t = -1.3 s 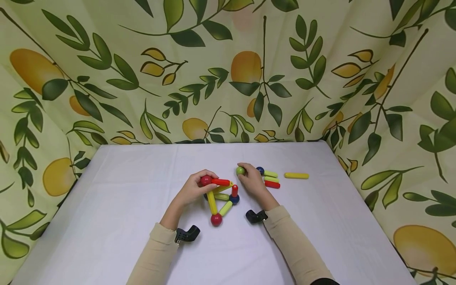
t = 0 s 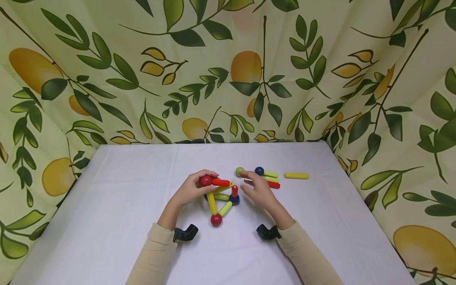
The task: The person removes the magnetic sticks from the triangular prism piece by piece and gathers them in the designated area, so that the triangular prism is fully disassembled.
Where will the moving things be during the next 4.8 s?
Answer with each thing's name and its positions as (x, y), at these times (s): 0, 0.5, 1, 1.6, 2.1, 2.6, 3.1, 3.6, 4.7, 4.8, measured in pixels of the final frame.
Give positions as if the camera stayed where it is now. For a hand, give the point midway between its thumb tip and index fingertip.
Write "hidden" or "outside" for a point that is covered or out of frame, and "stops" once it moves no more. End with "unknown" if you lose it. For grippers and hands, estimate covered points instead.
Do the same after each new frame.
short red stick: (234, 191) (235, 189) (236, 190) (258, 189) (272, 189) stops
right hand: (241, 180) (234, 190) (238, 190) (261, 188) (277, 189) (279, 191) (283, 187) (267, 186) (225, 183) (225, 183)

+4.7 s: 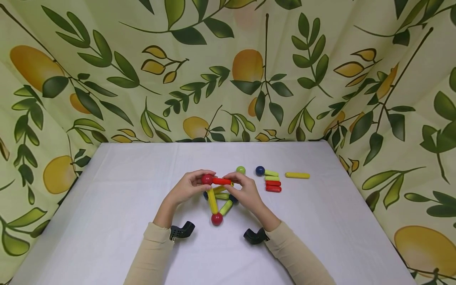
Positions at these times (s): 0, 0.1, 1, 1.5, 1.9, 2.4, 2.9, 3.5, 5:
short red stick: (222, 181) (222, 181) (237, 176) (263, 184) (273, 191) stops
right hand: (226, 183) (225, 182) (241, 178) (269, 186) (279, 193) (281, 196) (283, 194) (270, 191) (229, 187)

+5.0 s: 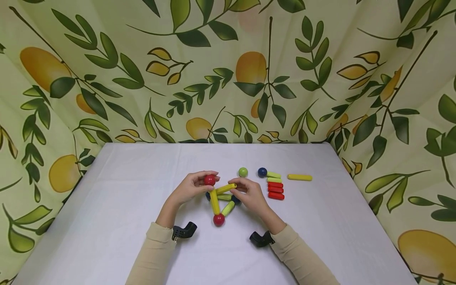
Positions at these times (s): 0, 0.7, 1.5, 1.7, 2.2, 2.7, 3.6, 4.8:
long yellow stick: (226, 188) (234, 185) (297, 177) (304, 180) (301, 183) stops
left hand: (218, 182) (217, 182) (218, 182) (218, 182) (217, 182) (218, 182) (217, 193) (222, 196)
right hand: (231, 188) (244, 185) (308, 177) (315, 181) (314, 183) (317, 183) (309, 177) (233, 200)

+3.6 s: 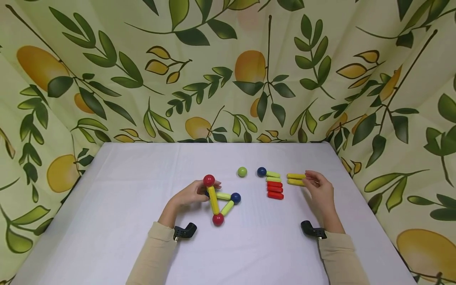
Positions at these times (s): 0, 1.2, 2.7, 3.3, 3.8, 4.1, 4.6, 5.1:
dark blue ball: (236, 198) (235, 197) (249, 184) (249, 181) stops
right hand: (308, 177) (233, 199) (248, 184) (250, 180) (251, 177) (236, 177) (210, 179) (208, 181)

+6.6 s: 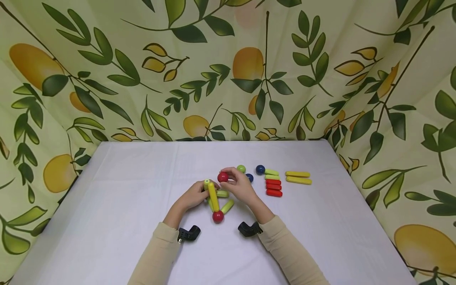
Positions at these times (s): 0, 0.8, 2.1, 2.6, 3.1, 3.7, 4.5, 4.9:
short light green stick: (206, 184) (206, 184) (206, 184) (206, 184) (206, 184) (211, 183) (231, 180) (263, 190)
right hand: (222, 178) (227, 177) (228, 177) (223, 175) (212, 181) (212, 183) (237, 181) (270, 192)

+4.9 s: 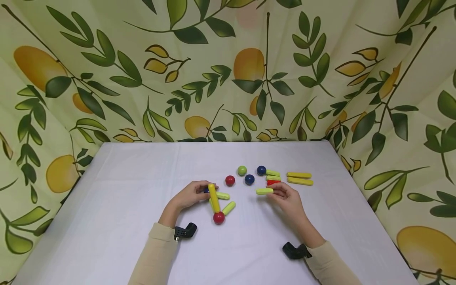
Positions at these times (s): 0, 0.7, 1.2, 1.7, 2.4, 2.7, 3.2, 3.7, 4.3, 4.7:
short light green stick: (264, 191) (276, 200) stops
long yellow stick: (214, 199) (214, 199) (214, 199) (214, 199) (214, 199) (214, 199) (217, 199) (218, 195) (248, 181) (284, 178)
right hand: (271, 193) (284, 202) (285, 202) (270, 196) (219, 193) (211, 191) (215, 192) (220, 189) (256, 177) (294, 176)

